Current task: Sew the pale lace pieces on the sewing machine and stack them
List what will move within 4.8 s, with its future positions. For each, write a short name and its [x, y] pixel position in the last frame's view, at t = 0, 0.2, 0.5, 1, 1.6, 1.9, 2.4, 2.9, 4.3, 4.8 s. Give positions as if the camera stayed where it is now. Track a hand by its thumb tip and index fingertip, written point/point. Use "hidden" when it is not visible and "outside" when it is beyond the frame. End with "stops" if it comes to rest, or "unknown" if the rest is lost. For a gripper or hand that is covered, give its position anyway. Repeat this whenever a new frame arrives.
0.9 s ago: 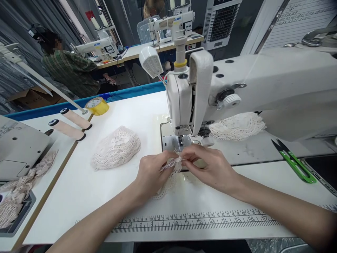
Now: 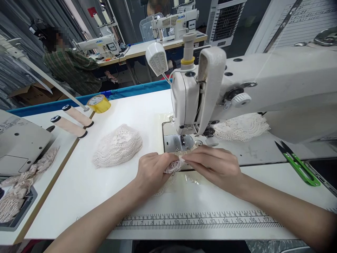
pale lace piece: [172, 169] [175, 170] [173, 172] [181, 169] [182, 162] [183, 162] [184, 159] [183, 158] [181, 146] [181, 147]
left hand: [173, 160]/[177, 162] [173, 163]/[181, 159] [181, 168]/[182, 170] [183, 165]/[187, 157] [182, 160]/[188, 150] [182, 158]/[188, 149] [182, 156]/[188, 149] [182, 154]/[187, 145] [181, 148]/[183, 150] [184, 160]/[185, 155]
right hand: [191, 161]/[183, 161] [194, 171]/[183, 174] [193, 169]/[186, 173] [186, 150]/[186, 154] [200, 155]/[192, 154] [201, 155]/[193, 152] [201, 155]/[193, 152] [200, 153]/[193, 149] [191, 145]/[188, 145] [194, 152]/[192, 157]

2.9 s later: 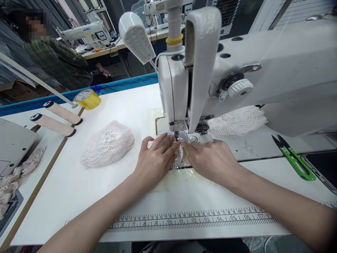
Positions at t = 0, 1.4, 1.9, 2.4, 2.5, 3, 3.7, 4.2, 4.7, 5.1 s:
pale lace piece: [176, 155] [174, 143] [174, 144] [173, 141] [173, 141] [171, 140] [171, 138] [170, 136] [169, 133] [169, 132]
left hand: [175, 151]/[181, 142] [174, 145]/[176, 147] [177, 157]/[178, 153] [175, 157]/[180, 151] [175, 154]/[180, 149] [176, 159]/[180, 150] [174, 156]/[180, 148] [174, 153]/[180, 145] stops
right hand: [195, 150]/[187, 146] [184, 142]/[182, 141] [187, 149]/[186, 154] [192, 148]/[193, 157] [192, 146]/[191, 155] [184, 148]/[184, 148] [186, 148]/[184, 147] [187, 146]/[182, 140] stops

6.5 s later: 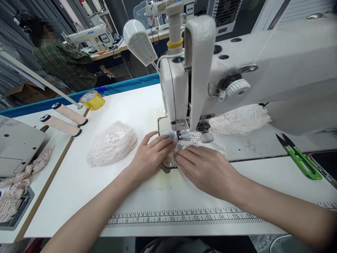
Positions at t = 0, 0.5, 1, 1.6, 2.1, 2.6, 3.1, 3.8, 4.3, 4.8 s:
pale lace piece: [187, 146] [184, 150] [186, 147] [188, 139] [186, 138] [185, 138] [184, 137] [182, 136] stops
left hand: [166, 149]/[178, 144] [172, 154]/[184, 148] [171, 156]/[184, 148] [175, 155]/[185, 152] [174, 153]/[185, 148] [171, 152]/[183, 146] [169, 152]/[180, 148] [172, 149]/[178, 140] [172, 146]/[176, 135] [173, 149]/[178, 138]
right hand: [184, 158]/[181, 158] [191, 145]/[185, 136] [191, 146]/[186, 140] [194, 147]/[190, 152] [195, 145]/[189, 149] [195, 146]/[186, 149] [195, 146]/[186, 149] [192, 146]/[183, 147] [192, 145]/[183, 141] [196, 141]/[185, 139]

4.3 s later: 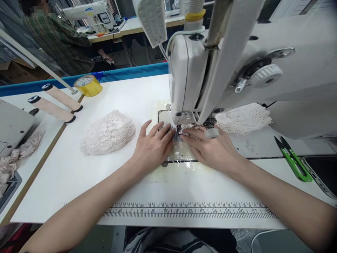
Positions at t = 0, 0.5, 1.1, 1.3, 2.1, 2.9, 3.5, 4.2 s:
pale lace piece: [185, 129] [184, 130] [177, 169] [163, 214] [108, 132] stops
pale lace piece: [244, 117] [244, 117] [244, 117] [244, 117] [244, 117] [235, 118] [192, 152] [180, 177]
left hand: [171, 141]/[177, 130] [173, 143]/[178, 133] [164, 200]/[159, 191] [158, 203]/[163, 182] [99, 115]/[103, 117] [140, 145]/[145, 129] [172, 151]/[169, 156] [168, 152]/[168, 160]
right hand: [192, 140]/[183, 137] [197, 138]/[185, 135] [179, 163]/[171, 165] [176, 180]/[156, 195] [121, 124]/[114, 112] [225, 125]/[225, 125] [188, 166]/[184, 173] [180, 154]/[178, 152]

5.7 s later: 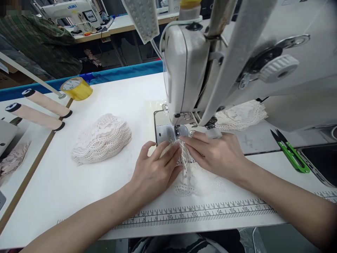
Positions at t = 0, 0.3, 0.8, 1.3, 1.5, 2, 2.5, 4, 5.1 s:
pale lace piece: [194, 171] [193, 169] [193, 169] [191, 168] [187, 168] [185, 170] [185, 170] [196, 170] [182, 167]
left hand: [180, 162]/[184, 150] [181, 162]/[184, 150] [182, 163]/[184, 149] [182, 162]/[184, 149] [181, 163]/[183, 149] [182, 163]/[182, 150] [182, 163]/[182, 150] [185, 169]/[187, 153] [181, 160]/[181, 147]
right hand: [190, 143]/[184, 139] [190, 144]/[179, 137] [191, 142]/[181, 136] [179, 135]/[177, 134] [180, 137]/[177, 136] [188, 144]/[174, 138] [187, 143]/[176, 138] [197, 135]/[192, 135] [186, 145]/[182, 140]

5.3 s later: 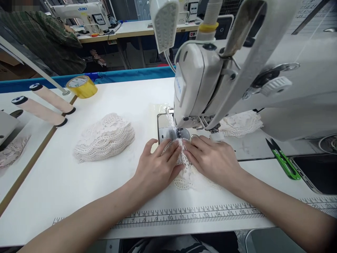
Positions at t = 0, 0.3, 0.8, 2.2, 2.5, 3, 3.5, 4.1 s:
pale lace piece: [189, 165] [189, 162] [189, 159] [185, 149] [185, 147] [187, 141] [186, 139] [187, 147]
left hand: [182, 161]/[183, 147] [184, 158]/[184, 144] [185, 157]/[185, 143] [180, 168]/[179, 165] [177, 157]/[176, 158] [181, 146]/[173, 156] [178, 142]/[179, 142] [183, 156]/[179, 162]
right hand: [187, 147]/[186, 143] [189, 145]/[186, 138] [191, 144]/[187, 136] [201, 159]/[202, 166] [195, 153]/[193, 153] [197, 137]/[195, 144] [197, 138]/[190, 137] [201, 151]/[191, 153]

